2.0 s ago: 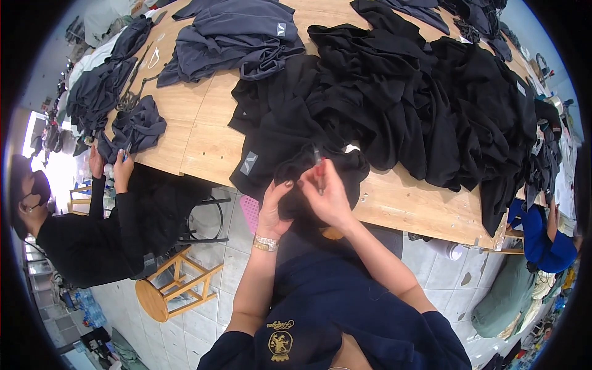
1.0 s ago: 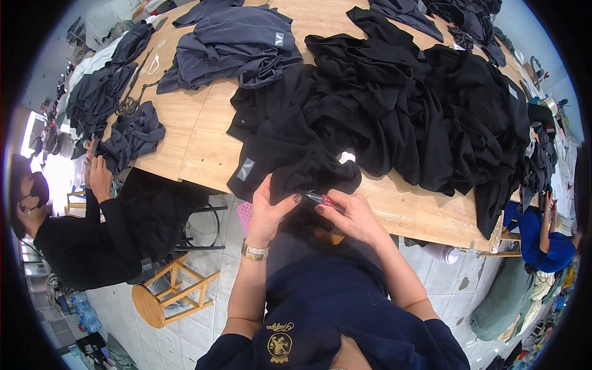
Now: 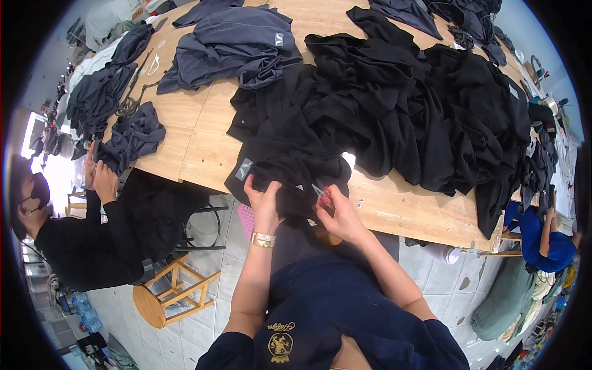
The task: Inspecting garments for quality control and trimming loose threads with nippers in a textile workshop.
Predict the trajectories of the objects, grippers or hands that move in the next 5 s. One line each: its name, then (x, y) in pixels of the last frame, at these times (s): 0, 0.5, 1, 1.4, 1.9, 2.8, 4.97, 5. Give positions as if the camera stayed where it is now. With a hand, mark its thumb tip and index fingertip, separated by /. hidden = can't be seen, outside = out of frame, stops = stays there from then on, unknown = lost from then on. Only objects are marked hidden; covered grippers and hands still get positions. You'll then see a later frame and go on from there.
black shorts with grey logo patch: (290, 170) (290, 170) (291, 170) (291, 169) (290, 169) (291, 177) (307, 170) (307, 170)
red-handled thread nippers: (323, 195) (322, 183) (337, 173) (320, 194) (318, 193) (360, 180) (403, 185) (400, 186)
left hand: (277, 181)/(252, 175) (288, 191)/(285, 174) (290, 190)/(286, 175) (289, 190)/(290, 177) (293, 192)/(284, 172) (269, 202)/(277, 199) (326, 200)/(328, 193) (325, 199)/(328, 190)
right hand: (318, 206)/(327, 199) (311, 195)/(327, 192) (323, 183)/(323, 183) (313, 202)/(327, 200) (311, 201)/(326, 199) (335, 193)/(355, 190) (372, 186)/(383, 183) (368, 189)/(380, 185)

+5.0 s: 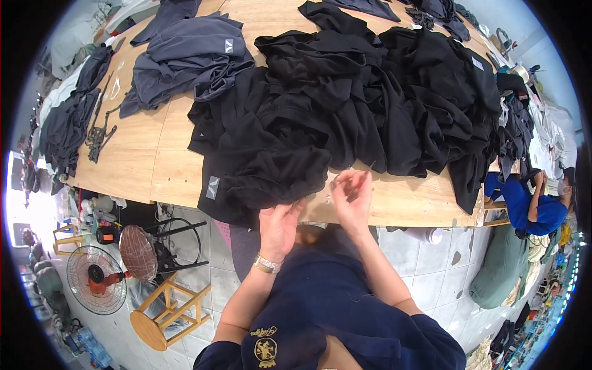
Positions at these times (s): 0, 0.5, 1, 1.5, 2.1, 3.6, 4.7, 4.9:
black shorts with grey logo patch: (265, 176) (262, 175) (262, 179) (269, 186) (274, 183) (281, 189) (287, 198) (292, 199)
red-handled thread nippers: (364, 177) (342, 177) (332, 181) (361, 172) (363, 177) (331, 204) (347, 196) (375, 170)
left hand: (289, 202)/(290, 192) (287, 203)/(286, 191) (303, 216)/(297, 205) (298, 204)/(297, 202) (283, 191)/(282, 186) (285, 187)/(283, 169) (282, 204)/(290, 194) (301, 225)/(310, 216)
right hand: (331, 185)/(343, 179) (313, 194)/(332, 188) (312, 203)/(327, 193) (338, 192)/(356, 186) (348, 185)/(357, 182) (324, 208)/(332, 196) (329, 236)/(345, 210) (340, 212)/(362, 190)

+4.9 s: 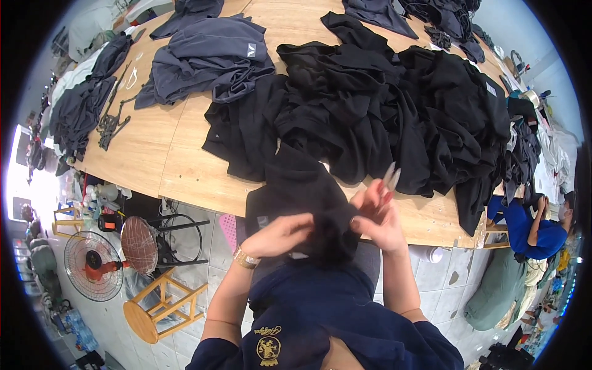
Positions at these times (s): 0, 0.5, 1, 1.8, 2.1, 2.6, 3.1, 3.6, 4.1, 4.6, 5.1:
black shorts with grey logo patch: (303, 208) (294, 191) (302, 174) (301, 190) (301, 187) (300, 191) (301, 192) (287, 195) (280, 196) (283, 194) (285, 193)
red-handled thread nippers: (387, 187) (378, 170) (380, 189) (375, 211) (363, 218) (377, 217) (380, 217) (398, 201) (308, 214) (310, 210) (300, 215)
left hand: (310, 234)/(319, 226) (230, 192)/(229, 185) (238, 213)/(241, 191) (282, 226)/(295, 232) (270, 218)/(282, 218) (315, 220)/(320, 222) (311, 222)/(316, 224) (247, 223)/(258, 223) (262, 224)/(269, 217) (266, 211)/(276, 202) (269, 212)/(277, 207)
right hand: (350, 224)/(372, 206) (372, 171)/(378, 164) (374, 195)/(377, 182) (360, 220)/(368, 207) (347, 227)/(359, 215) (364, 212)/(369, 211) (371, 209)/(378, 211) (380, 196)/(389, 204) (292, 213)/(295, 203) (301, 217)/(314, 212) (292, 223)/(310, 220)

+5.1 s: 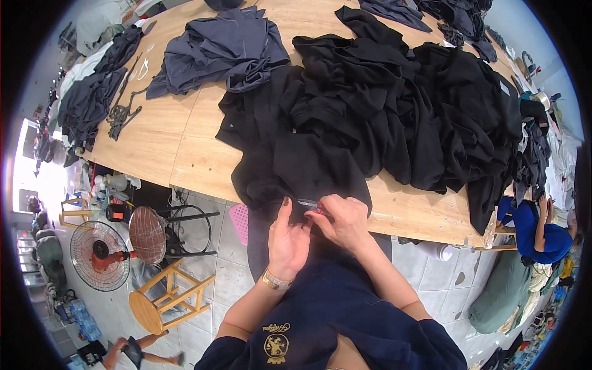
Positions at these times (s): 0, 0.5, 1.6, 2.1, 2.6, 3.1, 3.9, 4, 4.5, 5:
black shorts with grey logo patch: (302, 183) (302, 184) (299, 190) (307, 195) (313, 193) (310, 193) (311, 201) (312, 201) (319, 199) (319, 198)
red-handled thread nippers: (315, 206) (317, 209) (330, 185) (327, 184) (311, 198) (328, 180) (352, 181) (350, 186) (371, 185) (363, 192)
left hand: (285, 202)/(293, 197) (284, 203)/(292, 198) (278, 187)/(272, 187) (278, 191)/(270, 184) (285, 195)/(275, 190) (318, 239)/(317, 228) (345, 246)/(348, 237) (346, 253)/(349, 244) (290, 201)/(297, 201) (302, 196)/(312, 196)
right hand: (308, 214)/(325, 211) (310, 215)/(327, 212) (320, 196)/(328, 192) (316, 190)/(330, 189) (302, 206)/(320, 204) (315, 190)/(330, 189) (332, 192)/(347, 191) (331, 199)/(346, 195) (350, 202)/(366, 196) (348, 197)/(354, 189)

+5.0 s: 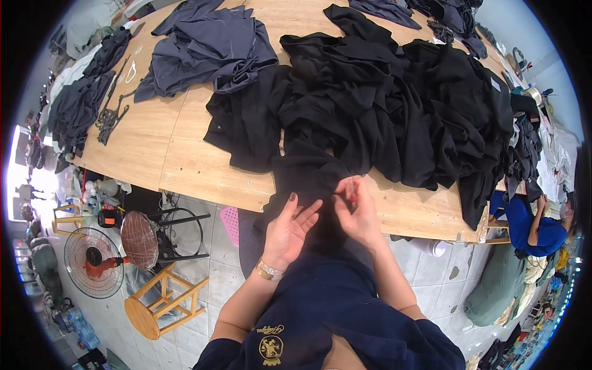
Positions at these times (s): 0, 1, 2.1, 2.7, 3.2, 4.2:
red-handled thread nippers: (353, 192) (333, 191) (323, 201) (321, 201) (317, 202) (345, 187)
left hand: (292, 198)/(301, 197) (282, 194)/(300, 195) stops
right hand: (338, 197)/(344, 189) (323, 198)/(333, 190) (318, 208)/(332, 206) (318, 208)/(331, 206) (316, 209)/(328, 206) (331, 190)/(332, 192)

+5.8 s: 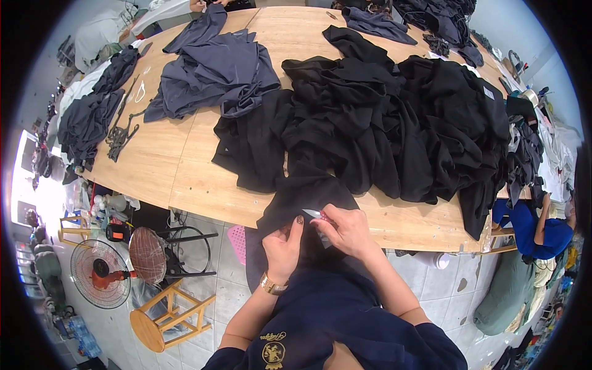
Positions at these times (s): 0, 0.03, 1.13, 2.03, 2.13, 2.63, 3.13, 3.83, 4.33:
black shorts with grey logo patch: (305, 211) (305, 210) (314, 222) stops
red-handled thread nippers: (318, 216) (318, 215) (344, 201) (331, 196) (325, 197) (331, 199) (320, 206) (324, 203) (328, 192)
left hand: (299, 221)/(296, 210) (299, 220)/(295, 209) (302, 223)/(296, 210) (286, 195)/(291, 193) (286, 195)/(292, 189) (277, 192)/(287, 188) (281, 193)/(293, 188) (292, 197)/(298, 187) (296, 205)/(307, 201)
right hand: (313, 223)/(329, 220) (314, 222)/(329, 218) (326, 217)/(339, 209) (312, 207)/(323, 193) (310, 204)/(321, 193) (329, 204)/(338, 207) (316, 216)/(332, 212) (313, 204)/(313, 195) (317, 195)/(322, 196)

